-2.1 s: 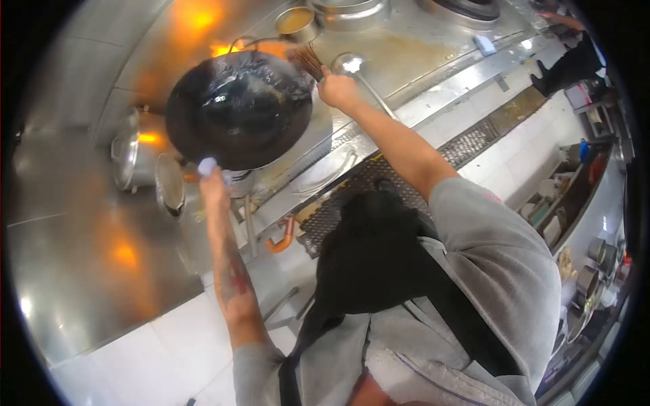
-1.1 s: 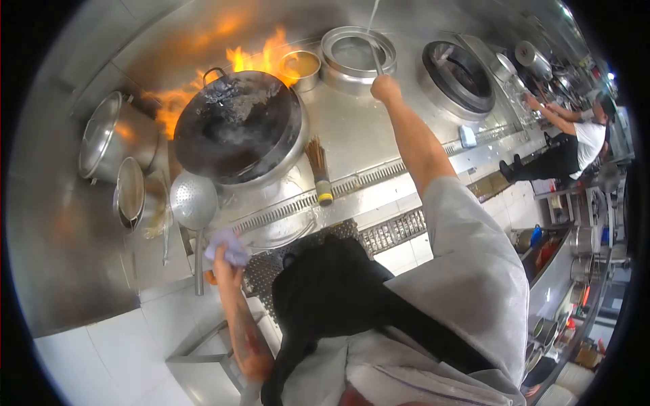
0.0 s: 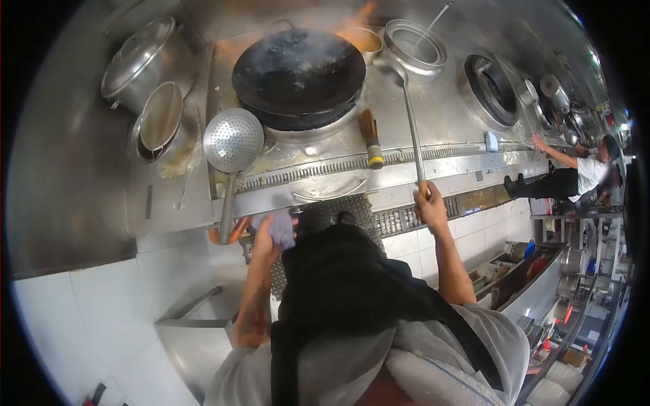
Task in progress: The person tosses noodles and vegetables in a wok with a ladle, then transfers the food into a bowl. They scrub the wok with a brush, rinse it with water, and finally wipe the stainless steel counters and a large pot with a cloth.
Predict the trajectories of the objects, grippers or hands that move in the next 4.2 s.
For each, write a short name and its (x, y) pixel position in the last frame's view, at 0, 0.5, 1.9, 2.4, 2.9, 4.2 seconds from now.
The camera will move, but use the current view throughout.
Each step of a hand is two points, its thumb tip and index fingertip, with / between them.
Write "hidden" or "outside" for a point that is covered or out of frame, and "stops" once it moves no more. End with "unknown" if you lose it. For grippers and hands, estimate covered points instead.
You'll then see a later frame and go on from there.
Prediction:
black wok: (299, 73) (299, 73) (299, 73) (297, 80) (296, 81) (284, 77)
bamboo wok brush: (371, 139) (371, 139) (364, 133) (342, 87) (269, 82) (308, 73)
long steel ladle: (411, 122) (403, 138) (399, 159) stops
lavender cloth: (278, 229) (262, 193) (281, 201) (306, 124) (298, 118) (279, 116)
left hand: (273, 211)/(289, 211) (265, 183)/(268, 181) (275, 185)/(285, 184) (295, 110)/(303, 120) (307, 113)/(306, 114) (287, 111)/(288, 114)
right hand: (417, 190)/(420, 183) (411, 192)/(415, 187) (356, 154)/(363, 149) (374, 96)/(365, 72) (273, 77)/(281, 73) (315, 69)/(316, 66)

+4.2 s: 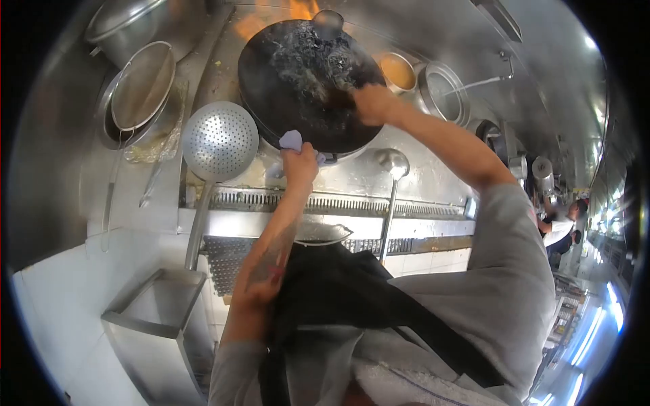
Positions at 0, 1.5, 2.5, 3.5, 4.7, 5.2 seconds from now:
black wok: (312, 86) (314, 83) (336, 95) (315, 97) stops
bamboo wok brush: (343, 97) (348, 75) (367, 126) (366, 197) stops
long steel ladle: (391, 206) (391, 206) (391, 206) (391, 206) (375, 236) (432, 208)
lavender cloth: (295, 143) (297, 143) (315, 186) (238, 198) (239, 224) (239, 224)
left hand: (307, 142)/(306, 145) (304, 142)/(300, 139) (328, 205)/(308, 179) (250, 187)/(252, 189) (242, 220)/(240, 216) (239, 216)/(239, 213)
right hand: (358, 103)/(360, 97) (352, 102)/(352, 88) (364, 170)/(364, 154) (353, 249)/(351, 247) (362, 261)/(370, 250) (410, 241)/(408, 245)

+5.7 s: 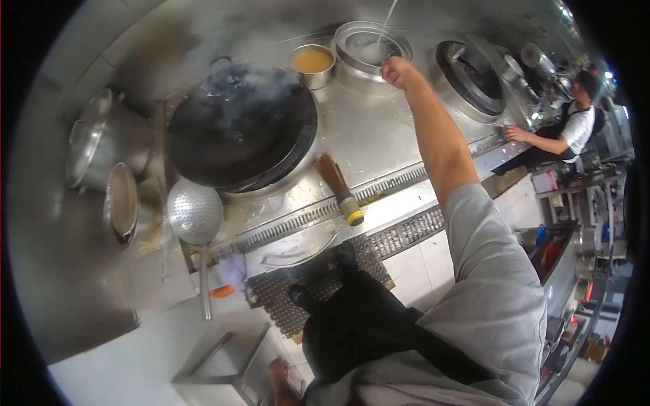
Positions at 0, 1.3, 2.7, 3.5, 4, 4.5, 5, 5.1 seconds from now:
long steel ladle: (389, 55) (375, 185) (370, 183) stops
lavender cloth: (233, 270) (233, 270) (233, 270) (233, 270) (233, 270) (216, 274) (105, 239) (110, 230)
wire mesh strainer: (121, 200) (138, 156) (243, 116) stops
wide-rimmed steel oil pot: (145, 211) (145, 211) (145, 211) (133, 208) (126, 213) stops
left hand: (279, 351)/(277, 350) (144, 279)/(152, 273) (105, 243)/(108, 245) (106, 234)/(107, 234) (107, 286)/(114, 273) (209, 266)/(214, 264) (101, 230)/(110, 231) (105, 220)/(113, 224)
right hand: (388, 70)/(391, 74) (382, 249)/(388, 240) (182, 300)/(184, 295) (133, 230)/(135, 231) (178, 290)/(189, 287) (248, 318)/(252, 313) (167, 293)/(172, 287) (150, 282)/(157, 278)

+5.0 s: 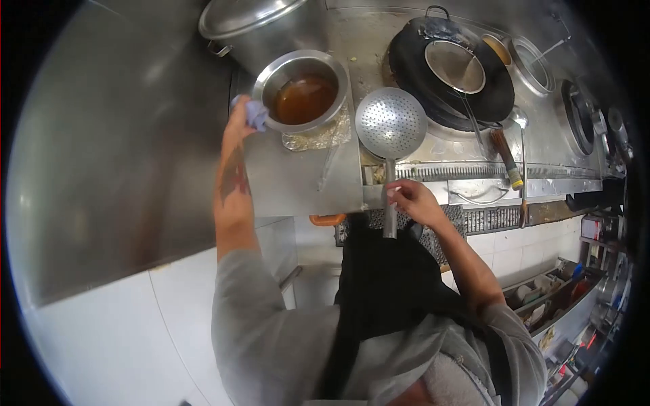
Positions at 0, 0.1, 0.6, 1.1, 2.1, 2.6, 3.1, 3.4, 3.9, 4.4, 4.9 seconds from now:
lavender cloth: (252, 113) (262, 104) (263, 110) (267, 105) hidden hidden hidden (255, 174) (257, 116) (260, 77) (510, 49)
wide-rimmed steel oil pot: (301, 92) (302, 91) (307, 91) (316, 92) (335, 109) (335, 109) (335, 109) (335, 109) (312, 102) (350, 75) (575, 134)
beige rag: (548, 337) (548, 337) (548, 337) (548, 337) (548, 337) (548, 337) (559, 292) (563, 254) (351, 119) (384, 98) (590, 177)
left hand: (254, 98)/(262, 106) (265, 89)/(266, 101) (268, 100)/(269, 101) (275, 98)/(272, 97) (353, 125)/(339, 110) (448, 170)/(437, 151) unknown
right hand: (392, 194)/(390, 190) (365, 175)/(366, 174) (326, 123)/(328, 126) (337, 134)/(330, 136) (522, 222)/(527, 226) (556, 319)/(553, 329) unknown

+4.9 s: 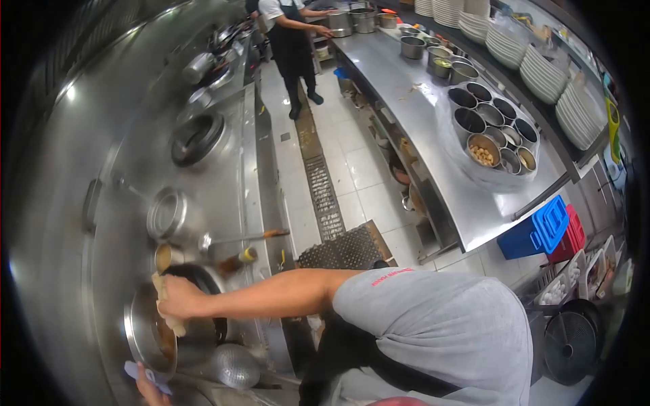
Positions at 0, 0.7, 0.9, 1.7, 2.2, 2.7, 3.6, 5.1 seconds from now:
lavender cloth: (145, 376) (253, 101) (287, 66) (303, 15) (312, 3) outside outside outside
wide-rimmed steel oil pot: (154, 330) (297, 85) (322, 57) (327, 18) (328, 6) (333, 1) outside outside
beige rag: (168, 302) (319, 87) (353, 72) (348, 31) (346, 20) (350, 14) (348, 11) (353, 15)
left hand: (139, 362)/(146, 359) (257, 98)/(259, 100) (291, 64)/(292, 65) (307, 15)/(308, 17) (314, 2)/(315, 3) outside outside outside
right hand: (163, 304)/(169, 293) (321, 68)/(324, 71) (345, 48)/(348, 51) (341, 11)/(343, 14) (338, 2)/(339, 3) outside outside (361, 4)/(359, 3)

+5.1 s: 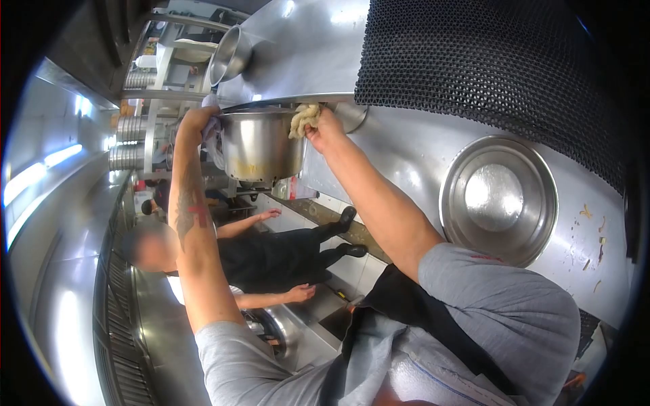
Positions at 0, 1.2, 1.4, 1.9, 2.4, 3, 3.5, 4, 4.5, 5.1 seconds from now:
lavender cloth: (211, 127) (261, 269) (319, 339) outside outside outside outside outside outside hidden
wide-rimmed steel oil pot: (260, 142) (288, 251) (341, 332) outside outside outside outside outside outside outside
beige rag: (305, 120) (330, 221) (378, 297) outside (477, 391) (533, 351) (539, 352) (535, 365) outside hidden
left hand: (218, 106)/(217, 115) (267, 265)/(267, 262) (324, 336)/(322, 331) outside outside outside outside outside outside unknown
right hand: (315, 103)/(307, 104) (325, 222)/(326, 218) (373, 296)/(372, 293) outside (468, 394)/(469, 392) (528, 352)/(527, 350) (535, 354)/(533, 349) (532, 367)/(530, 364) outside unknown

